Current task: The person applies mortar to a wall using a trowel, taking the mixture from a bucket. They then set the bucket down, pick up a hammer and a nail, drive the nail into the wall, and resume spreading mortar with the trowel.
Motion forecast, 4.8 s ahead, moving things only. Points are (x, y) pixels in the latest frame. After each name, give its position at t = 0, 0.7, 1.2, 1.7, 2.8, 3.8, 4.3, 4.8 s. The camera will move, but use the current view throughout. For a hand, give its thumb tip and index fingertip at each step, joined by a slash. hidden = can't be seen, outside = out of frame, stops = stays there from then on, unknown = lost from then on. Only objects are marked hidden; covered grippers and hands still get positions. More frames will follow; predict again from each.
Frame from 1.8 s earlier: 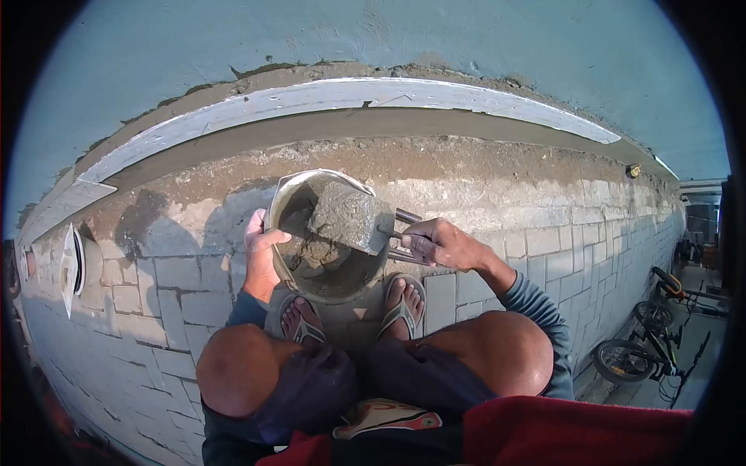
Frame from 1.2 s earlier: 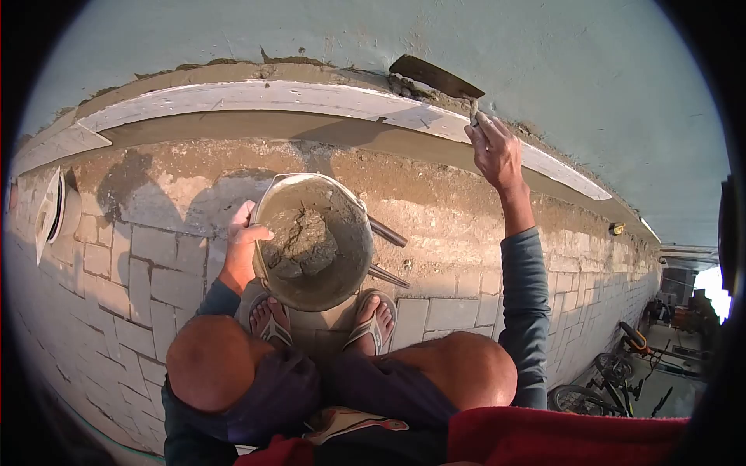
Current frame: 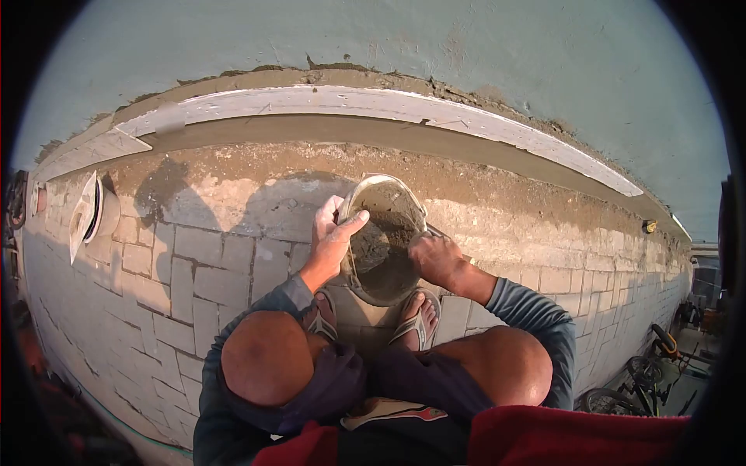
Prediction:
grey mortar bucket: (382, 240) (344, 243) (335, 243) (334, 242) (334, 242) (343, 243) (377, 244) (367, 255)
square-bladed trowel with wooden handle: (396, 231) (381, 223) (342, 55) (338, 57) (324, 93) (512, 134) (396, 221) (392, 246)
left hand: (367, 208)/(356, 210) (305, 213)/(300, 220) (290, 218)/(288, 224) (292, 219)/(286, 227) (292, 219)/(288, 227) (293, 218)/(291, 221) (356, 210)/(346, 218) (356, 242)/(345, 228)
right hand: (417, 252)/(421, 253) (430, 242)/(444, 258) (385, 98)/(393, 82) (381, 94)/(384, 80) (368, 83)/(389, 98) (553, 149)/(555, 166) (438, 235)/(442, 231) (428, 267)/(438, 272)

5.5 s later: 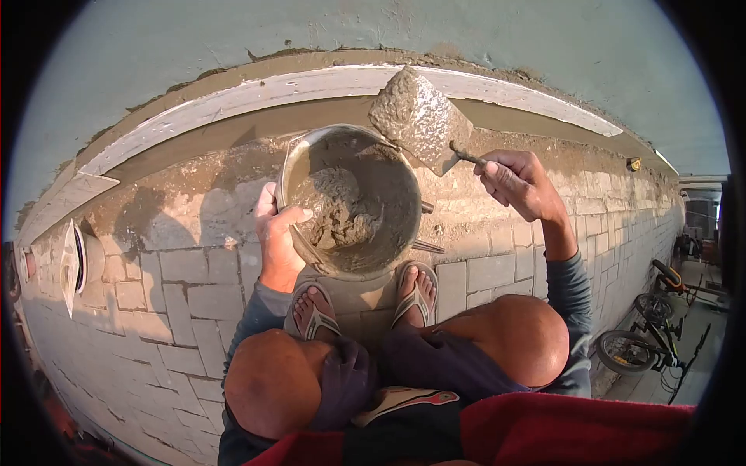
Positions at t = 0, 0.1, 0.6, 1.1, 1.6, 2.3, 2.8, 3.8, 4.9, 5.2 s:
grey mortar bucket: (350, 203) (352, 204) (352, 215) (347, 217) (343, 219) (343, 219) (335, 219) (210, 233) (170, 264) (175, 264)
square-bladed trowel with wooden handle: (424, 123) (470, 71) (470, 52) (451, 50) (432, 43) (372, 43) (360, 35) (232, 205) (102, 128) (97, 121)
left hand: (305, 210)/(292, 190) (306, 210)/(294, 190) (313, 220)/(301, 202) (307, 222)/(296, 205) (301, 226)/(291, 204) (301, 222)/(290, 208) (299, 220)/(287, 209) (191, 252)/(177, 239) (165, 298)/(157, 298) (168, 298)/(163, 302)
right hand: (488, 159)/(490, 182) (513, 129)/(509, 132) (499, 94)/(503, 84) (493, 81)/(497, 69) (476, 74)/(480, 62) (424, 71)/(427, 59) (413, 70)/(416, 55) (276, 194)/(305, 208) (128, 128)/(136, 118) (125, 125)/(135, 115)

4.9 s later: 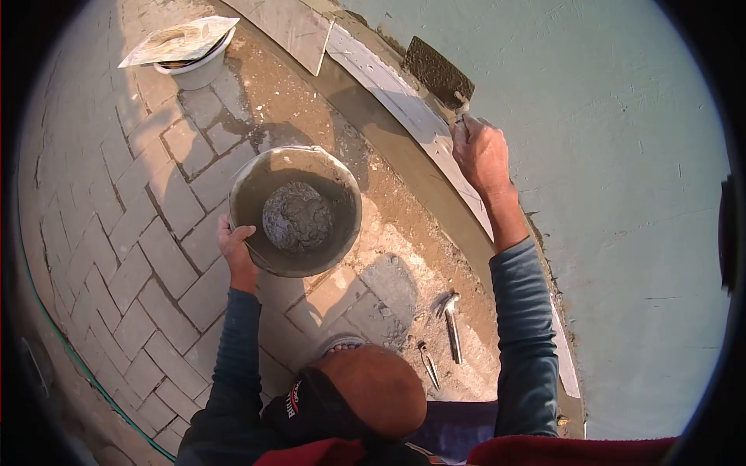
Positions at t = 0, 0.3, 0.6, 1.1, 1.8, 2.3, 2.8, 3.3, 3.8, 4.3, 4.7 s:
grey mortar bucket: (296, 211) (295, 214) (295, 212) (284, 216) (284, 216) (282, 217) (283, 216) (283, 217) (283, 216) (286, 215) (388, 262)
square-bladed trowel with wooden handle: (441, 75) (446, 64) (455, 74) (369, 135) (361, 138) (358, 134) (365, 136) (353, 135) (338, 141) (389, 156) (386, 259)
left hand: (253, 224)/(242, 211) (249, 224)/(239, 218) (250, 223)/(240, 219) (239, 231)/(230, 233) (238, 232)/(230, 234) (237, 232)/(229, 234) (238, 232)/(230, 233) (238, 232)/(230, 232) (237, 232)/(230, 232) (247, 236)/(234, 228) (346, 265)/(343, 238)
right hand: (458, 123)/(465, 127) (458, 116)/(465, 121) (462, 139)/(470, 136) (376, 174)/(382, 171) (366, 173)/(371, 171) (364, 167)/(368, 169) (369, 179)/(374, 179) (366, 174)/(368, 175) (363, 186)/(365, 177) (399, 214)/(404, 219) (415, 305)/(420, 294)

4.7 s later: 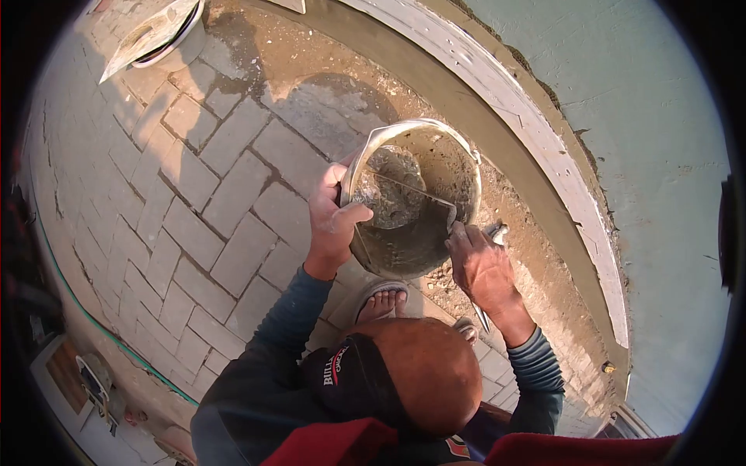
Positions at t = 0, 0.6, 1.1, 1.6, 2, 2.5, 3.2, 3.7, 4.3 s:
grey mortar bucket: (411, 198) (297, 190) (277, 197) (279, 194) (277, 195) (296, 189) (536, 304) (570, 344) (572, 349)
square-bladed trowel with wooden handle: (414, 193) (388, 116) (366, 105) (381, 107) (367, 103) (398, 116) (539, 291) (554, 336) (586, 345)
left hand: (362, 207)/(354, 176) (249, 213)/(238, 189) (234, 227)/(221, 200) (235, 224)/(222, 195) (233, 223)/(220, 198) (251, 215)/(237, 186) (519, 290)/(529, 275) (567, 331)/(577, 321) (569, 347)/(578, 331)
right hand: (453, 245)/(457, 231) (407, 138)/(404, 161) (372, 113)/(369, 130) (393, 129)/(385, 151) (367, 114)/(363, 132) (423, 172)/(415, 187) (537, 320)/(537, 329) (551, 366)/(545, 370) (592, 364)/(581, 370)

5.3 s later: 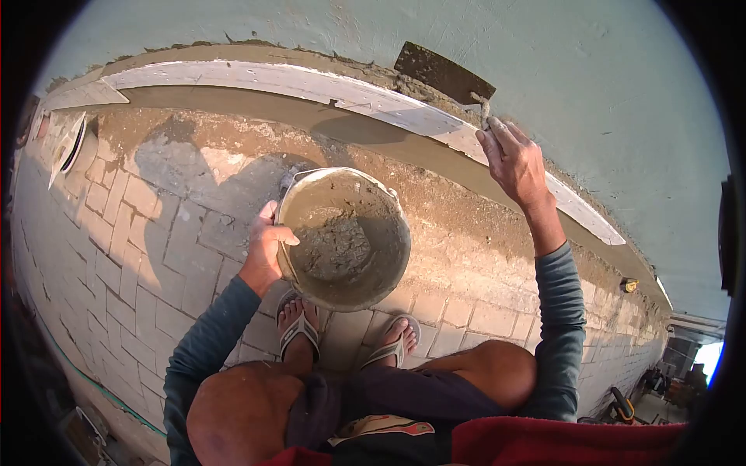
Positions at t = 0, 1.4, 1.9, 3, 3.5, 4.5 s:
grey mortar bucket: (344, 239) (285, 253) (273, 254) (273, 253) (271, 254) (280, 250)
square-bladed trowel with wooden handle: (448, 76) (414, 76) (427, 76) (391, 59) (388, 106) (489, 141)
left hand: (292, 234)/(292, 207) (234, 263)/(227, 235) (226, 263)/(224, 230) (224, 261)/(222, 231) (226, 263)/(222, 233) (230, 257)/(228, 225)
right hand: (483, 130)/(488, 117) (459, 123)/(465, 113) (469, 127)/(476, 114) (438, 101)/(445, 96) (445, 124)/(459, 131) (540, 160)/(543, 180)

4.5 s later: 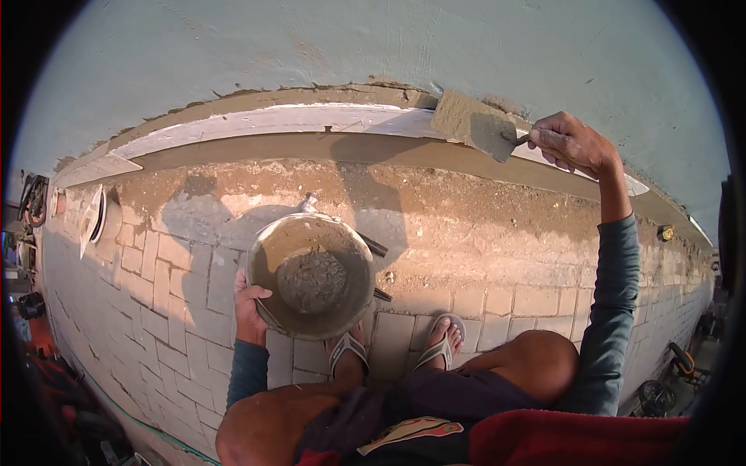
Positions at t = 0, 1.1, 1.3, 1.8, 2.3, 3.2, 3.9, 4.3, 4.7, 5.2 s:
grey mortar bucket: (311, 275) (311, 275) (310, 276) (310, 275) (308, 274) (339, 270) (414, 254) (429, 267) (416, 262) (407, 254)
square-bladed trowel with wooden handle: (477, 126) (407, 69) (405, 76) (357, 72) (328, 99) (487, 135) (426, 224) (433, 247) (432, 260) (433, 247)
left hand: (266, 290)/(259, 261) (266, 288)/(257, 267) (267, 287)/(258, 266) (266, 286)/(258, 263) (265, 286)/(256, 266) (290, 276)/(280, 252) (388, 250)/(384, 228) (408, 262)/(401, 250) (388, 256)/(382, 240) (369, 247)/(363, 229)
right hand: (530, 129)/(540, 148) (471, 101)/(473, 86) (462, 106)/(464, 93) (408, 101)/(413, 89) (384, 104)/(392, 97) (538, 136)/(543, 152) (461, 258)/(464, 256) (464, 273)/(467, 270) (462, 282)/(468, 284) (481, 272)/(484, 283)

